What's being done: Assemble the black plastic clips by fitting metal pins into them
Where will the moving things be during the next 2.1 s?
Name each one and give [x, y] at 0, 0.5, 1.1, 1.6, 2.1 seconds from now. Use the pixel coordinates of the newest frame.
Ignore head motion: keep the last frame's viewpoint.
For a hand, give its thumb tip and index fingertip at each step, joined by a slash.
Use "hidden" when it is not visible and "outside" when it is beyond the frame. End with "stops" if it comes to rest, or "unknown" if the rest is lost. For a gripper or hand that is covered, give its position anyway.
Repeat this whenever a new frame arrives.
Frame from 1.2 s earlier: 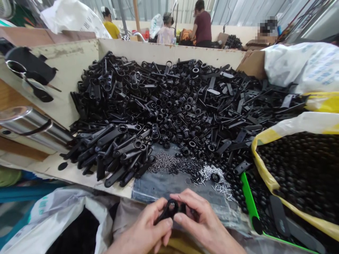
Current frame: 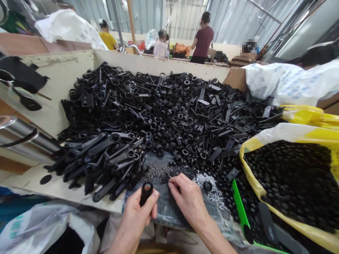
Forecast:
black plastic clip with ring end: [146, 194] [151, 198] [164, 203] [170, 208] [167, 207]
small metal pin: [171, 183] [165, 197] [175, 202] [186, 199] [171, 207]
left hand: [161, 188]/[157, 198] [166, 193]/[163, 202] [176, 199]/[162, 218] [181, 212]/[180, 202] [174, 215]/[174, 207]
right hand: [172, 183]/[169, 188] [167, 197]/[166, 203] [179, 206]/[176, 209] [188, 203]/[186, 204] [175, 208]/[172, 210]

